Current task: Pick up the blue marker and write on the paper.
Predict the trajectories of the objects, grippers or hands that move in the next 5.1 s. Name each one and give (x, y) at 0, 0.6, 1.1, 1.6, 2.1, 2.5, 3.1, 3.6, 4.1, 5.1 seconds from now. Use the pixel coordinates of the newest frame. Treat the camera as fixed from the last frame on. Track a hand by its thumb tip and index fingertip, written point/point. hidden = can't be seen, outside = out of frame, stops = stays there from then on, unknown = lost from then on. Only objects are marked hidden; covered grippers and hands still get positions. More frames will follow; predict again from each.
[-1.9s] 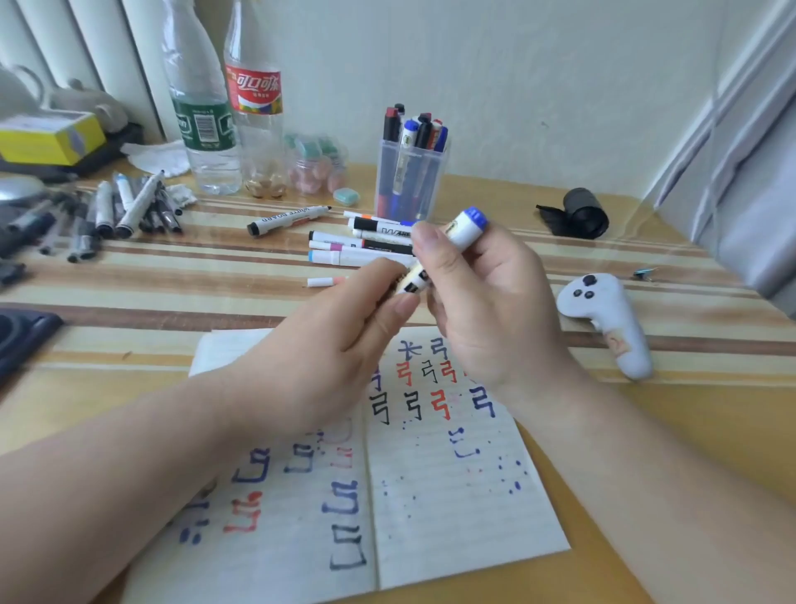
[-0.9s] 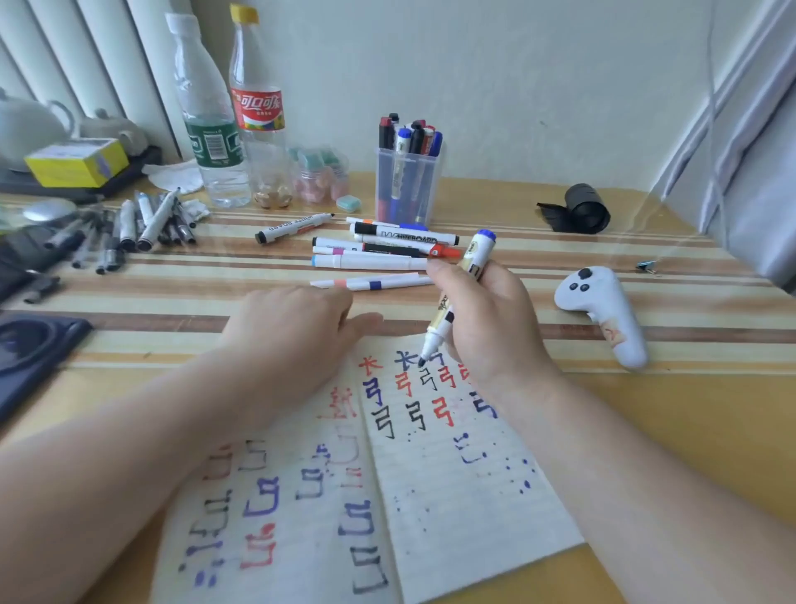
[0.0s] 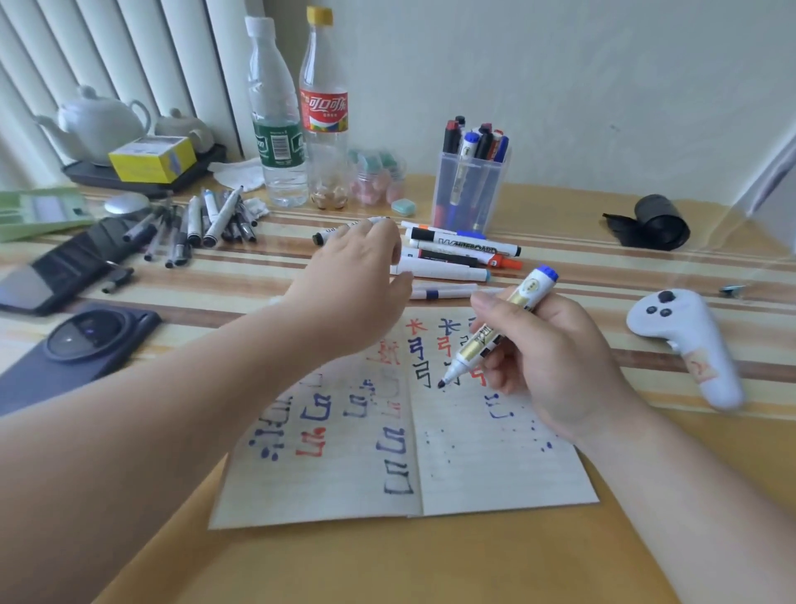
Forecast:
blue whiteboard marker: (498, 328) (498, 337) (484, 340) (486, 345) (486, 340) (481, 346) (492, 339) (489, 344) (488, 343) (485, 364)
blue marker cap: hidden (397, 285) (413, 314) (412, 314) stops
left hand: (413, 265)/(393, 263) (409, 287)/(422, 246) (436, 321)/(444, 304) (439, 320)/(448, 304) (439, 318)/(448, 316) (440, 320)/(447, 319) (438, 323)/(447, 326) (440, 326)/(449, 327) stops
right hand: (467, 294)/(478, 333) (457, 363)/(450, 368) (438, 374)/(446, 383) (439, 381)/(447, 381) (439, 374)/(450, 380) (432, 379)/(446, 381) (450, 371)/(468, 380) (442, 379)/(455, 387) (445, 378)/(465, 380) (432, 395)/(445, 404)

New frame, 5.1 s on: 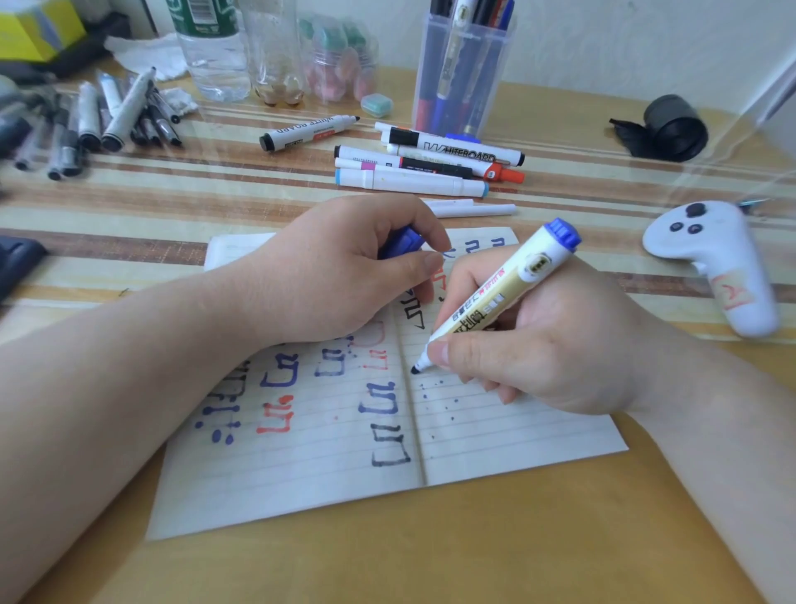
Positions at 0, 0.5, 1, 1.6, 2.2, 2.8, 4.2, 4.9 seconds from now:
blue whiteboard marker: (498, 295) (508, 280) (504, 288) (584, 214) (551, 230) (538, 203) (496, 149) outside
blue marker cap: (400, 243) (399, 243) (400, 246) (408, 264) (418, 272) (402, 209) (428, 222) outside
left hand: (438, 253)/(448, 251) (435, 251)/(448, 251) (435, 257)/(448, 247) (460, 284)/(424, 277) (477, 286)/(444, 268) (435, 212)/(444, 219) (447, 226)/(434, 214) (429, 224)/(430, 232)
right hand: (428, 337)/(447, 348) (429, 334)/(465, 372) (430, 345)/(451, 346) (498, 244)/(498, 236) (471, 246)/(492, 240) (531, 205)/(496, 193) (490, 142)/(486, 147) outside

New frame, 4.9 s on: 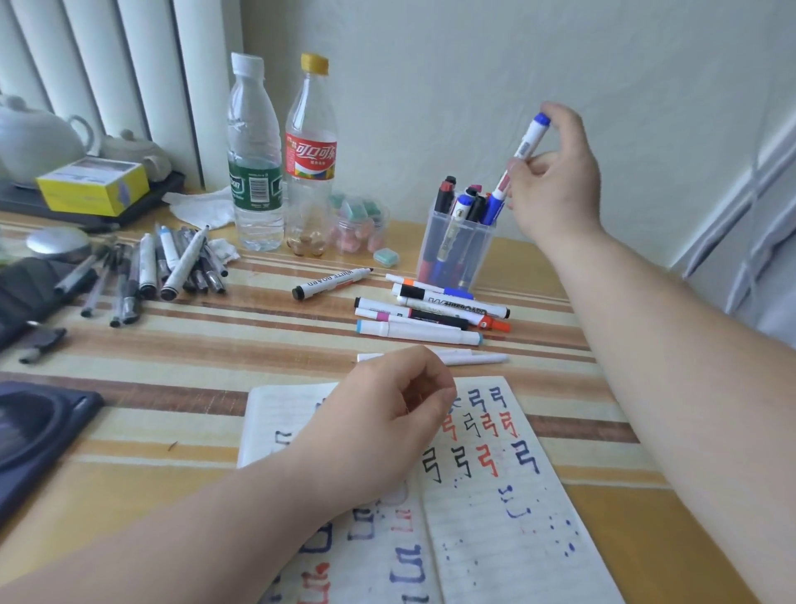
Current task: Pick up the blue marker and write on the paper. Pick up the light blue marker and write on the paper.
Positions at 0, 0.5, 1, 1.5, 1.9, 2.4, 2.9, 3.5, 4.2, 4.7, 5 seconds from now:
blue whiteboard marker: (516, 168) (476, 248) stops
blue marker cap: (493, 210) (458, 280) stops
thin white marker with blue band: (458, 360) (458, 360) (445, 361) (458, 363) (524, 373) (539, 367) (565, 414) (514, 439) (511, 442) (509, 443) (514, 437)
slim white marker cap: hidden hidden (407, 361) (413, 355) (432, 369) (464, 393) hidden hidden hidden hidden hidden
left hand: (446, 391)/(449, 402) (446, 393)/(449, 403) (377, 337)/(390, 337) (371, 351)/(390, 348) (475, 401)/(473, 415) (472, 397)/(450, 417) (452, 360)/(438, 409) (454, 369)/(437, 417) stops
right hand: (520, 163)/(534, 113) (508, 207)/(505, 193) (466, 353)/(448, 352) (483, 367)/(462, 357) (489, 374)/(509, 378) (513, 361)/(500, 383) (507, 433)/(523, 452) (458, 474)/(467, 479) (456, 470)/(468, 485) (460, 470)/(469, 481) (471, 470)/(476, 480)

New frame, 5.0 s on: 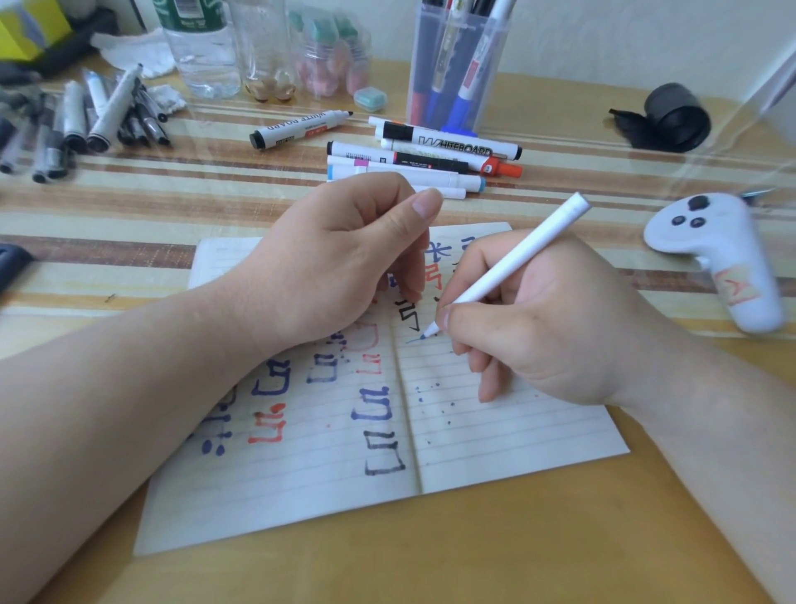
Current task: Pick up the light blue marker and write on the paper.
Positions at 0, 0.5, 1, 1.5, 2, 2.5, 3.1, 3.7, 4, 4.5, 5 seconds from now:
thin white marker with blue band: (504, 266) (512, 266) (499, 278) (503, 280) (503, 282) (510, 282) (531, 249) (597, 209) (595, 206) (549, 219) (512, 178)
slim white marker cap: hidden hidden hidden hidden hidden hidden (430, 228) (439, 256) (442, 253) (440, 244) (415, 212)
left hand: (433, 194)/(414, 259) (431, 194)/(412, 259) (432, 196)/(414, 258) (432, 195)/(414, 256) (434, 197)/(414, 260) (434, 200)/(412, 259) (449, 236)/(457, 238) (469, 268)/(478, 244) (466, 266)/(469, 266) (454, 256)/(448, 274) (439, 225)/(443, 221)
right hand: (453, 313)/(457, 322) (453, 318)/(458, 328) (437, 321)/(447, 334) (435, 327)/(445, 338) (439, 329)/(449, 338) (447, 339)/(456, 342) (457, 298)/(459, 303) (518, 238)/(515, 241) (518, 234)/(518, 239) (476, 228)/(479, 244) (535, 161)/(513, 170)

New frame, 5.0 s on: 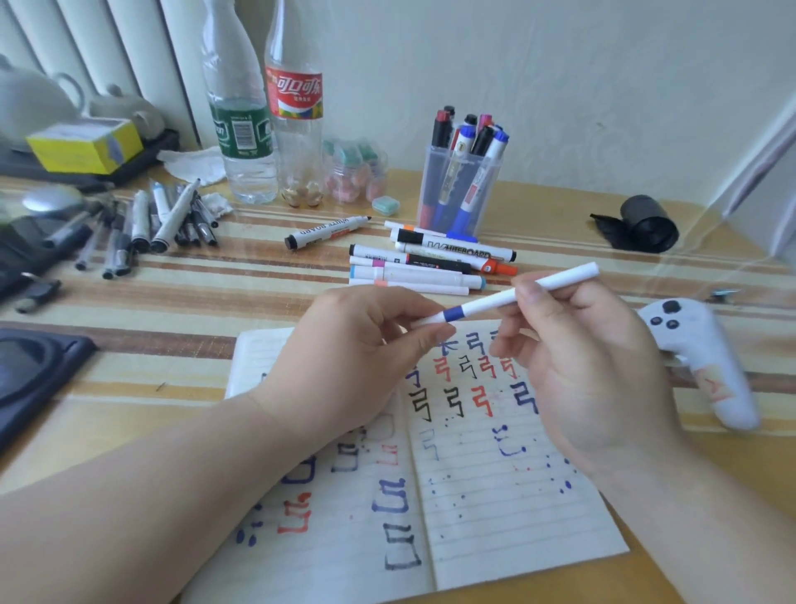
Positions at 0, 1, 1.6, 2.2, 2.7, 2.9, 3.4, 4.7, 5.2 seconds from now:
thin white marker with blue band: (507, 296) (472, 102) (444, 171) stops
slim white marker cap: (428, 320) (446, 152) hidden hidden hidden hidden hidden hidden hidden
thick white marker with light blue ends: (417, 276) (417, 276) (417, 276) (415, 273) (479, 233) (529, 268) (558, 330) (596, 341) (561, 346)
wide white marker cap: (366, 271) (366, 271) (366, 271) (386, 258) (409, 243) (438, 273) hidden hidden (453, 325)
left hand: (448, 330)/(452, 330) (413, 305)/(418, 280) (408, 299)/(412, 279) (386, 291)/(395, 292) (416, 303)/(413, 286) (480, 344)/(451, 289) (496, 355)/(474, 356) (448, 310)/(453, 374) (447, 310)/(456, 374)
right hand: (525, 286)/(508, 291) (486, 51)/(490, 40) (496, 131)/(471, 99) (437, 290)/(440, 274) (489, 224)/(496, 232) (540, 264)/(553, 273) (480, 327)/(491, 341) (548, 353)/(529, 385) (489, 404)/(492, 403)

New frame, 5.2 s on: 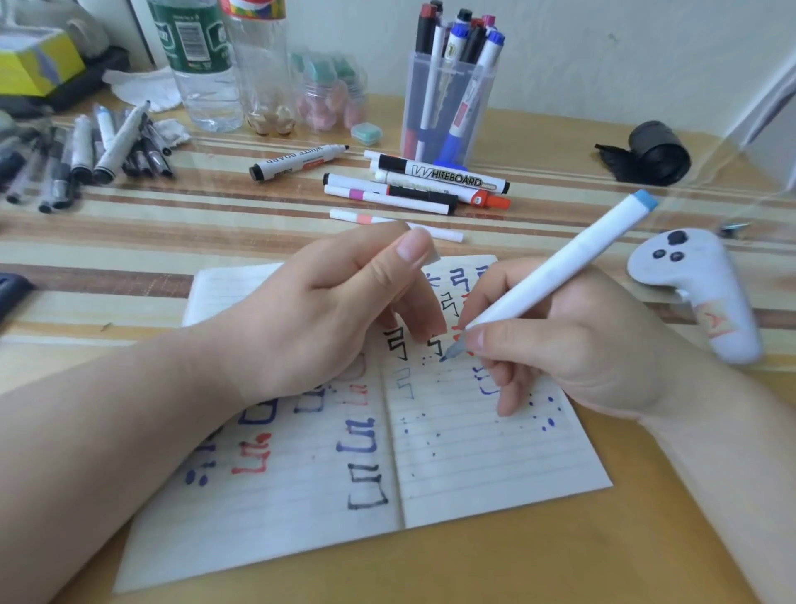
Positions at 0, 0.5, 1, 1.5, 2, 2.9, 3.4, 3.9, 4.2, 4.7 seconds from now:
thick white marker with light blue ends: (551, 274) (543, 284) (549, 280) (550, 284) (545, 296) (548, 304) (553, 294) (552, 306) (590, 272) (672, 221)
wide white marker cap: (430, 254) (432, 258) (435, 264) (436, 266) (436, 266) (437, 271) (438, 272) (439, 273) (442, 270) (446, 290)
left hand: (420, 233)/(433, 309) (422, 238)/(435, 313) (434, 239)/(436, 313) (431, 236)/(434, 319) (427, 243)/(434, 321) (435, 237)/(441, 328) (430, 256)/(439, 298) (436, 247)/(393, 313) (441, 271)/(436, 303) (455, 305)/(445, 309)
right hand: (469, 341)/(473, 339) (456, 342)/(469, 349) (467, 340)/(480, 342) (468, 342)/(483, 347) (457, 345)/(470, 351) (461, 354)/(472, 359) (463, 351)/(487, 351) (470, 368)/(480, 369) (480, 308)/(488, 304) (551, 266)/(551, 266)

